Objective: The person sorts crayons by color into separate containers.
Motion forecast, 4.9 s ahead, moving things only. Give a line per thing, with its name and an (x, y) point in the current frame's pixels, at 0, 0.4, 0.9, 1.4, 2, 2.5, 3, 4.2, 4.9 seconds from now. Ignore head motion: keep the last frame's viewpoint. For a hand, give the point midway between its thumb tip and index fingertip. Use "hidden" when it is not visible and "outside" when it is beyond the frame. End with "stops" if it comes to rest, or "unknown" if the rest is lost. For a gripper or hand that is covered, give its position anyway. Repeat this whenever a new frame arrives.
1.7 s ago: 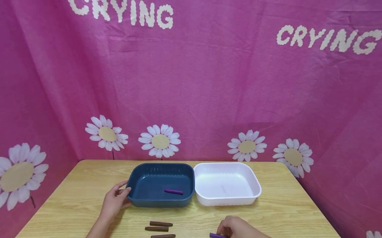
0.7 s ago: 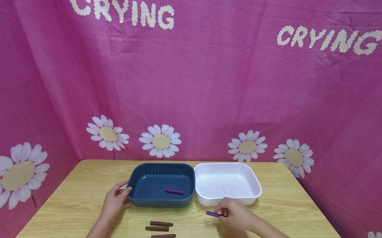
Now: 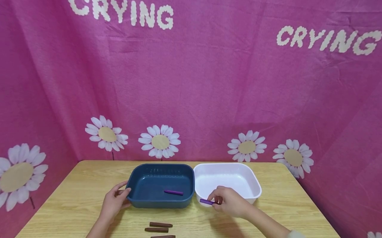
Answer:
purple crayon: (208, 202) (205, 198) (201, 194) (195, 193) (189, 191) (182, 190) (175, 191) (166, 194) (170, 196)
right hand: (212, 200) (210, 196) (205, 192) (200, 191) (195, 189) (187, 189) (180, 189) (171, 192) (173, 187)

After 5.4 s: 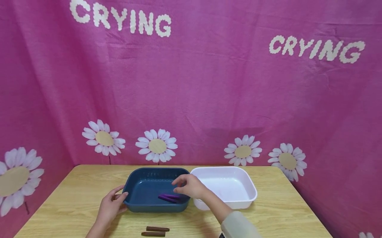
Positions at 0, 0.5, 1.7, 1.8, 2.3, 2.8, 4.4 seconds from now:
left hand: (131, 186) (132, 186) (127, 190) (127, 192) (132, 203) (153, 225) (170, 235)
right hand: (176, 185) (190, 182) (249, 176) (252, 176) (253, 180) stops

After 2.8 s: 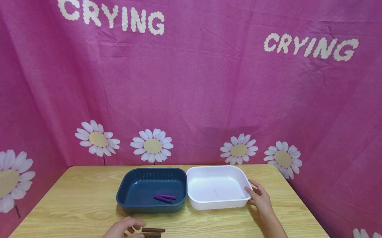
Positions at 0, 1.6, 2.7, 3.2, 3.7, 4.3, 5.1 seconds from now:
brown crayon: hidden (164, 235) (185, 199) (194, 193) (201, 191) (208, 187) (216, 187)
left hand: (148, 226) (165, 235) (187, 199) (194, 192) (202, 190) (207, 186) (214, 186)

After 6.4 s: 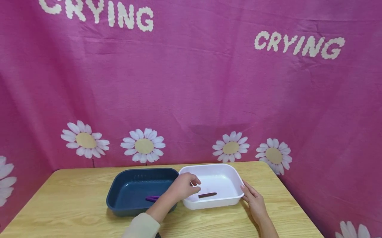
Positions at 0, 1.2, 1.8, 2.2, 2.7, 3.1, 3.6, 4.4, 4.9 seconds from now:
brown crayon: (145, 237) (145, 237) (145, 237) (145, 237) outside (145, 237) (151, 231) (162, 208) (175, 198)
left hand: (202, 185) (175, 209) (152, 225) (145, 231) (144, 233) (145, 235) (151, 231) (166, 207) (175, 198)

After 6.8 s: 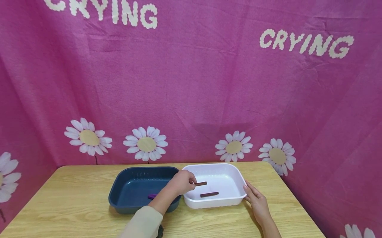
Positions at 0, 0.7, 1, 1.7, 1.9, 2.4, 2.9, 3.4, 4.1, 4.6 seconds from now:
brown crayon: (199, 184) (205, 186) (207, 184) (205, 192) stops
left hand: (198, 183) (202, 184) (205, 184) (206, 184) (205, 183) (200, 181) (193, 180) (183, 182) (165, 198) (154, 218)

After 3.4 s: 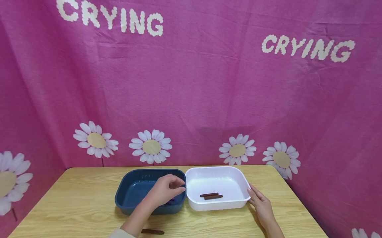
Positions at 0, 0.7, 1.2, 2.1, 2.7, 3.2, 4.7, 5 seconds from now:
brown crayon: (153, 231) (153, 231) (153, 231) (154, 231) (158, 228) (170, 221) (199, 187) (205, 184)
left hand: (187, 184) (169, 200) (158, 219) (155, 228) (158, 228) (169, 220) (195, 188) (201, 185)

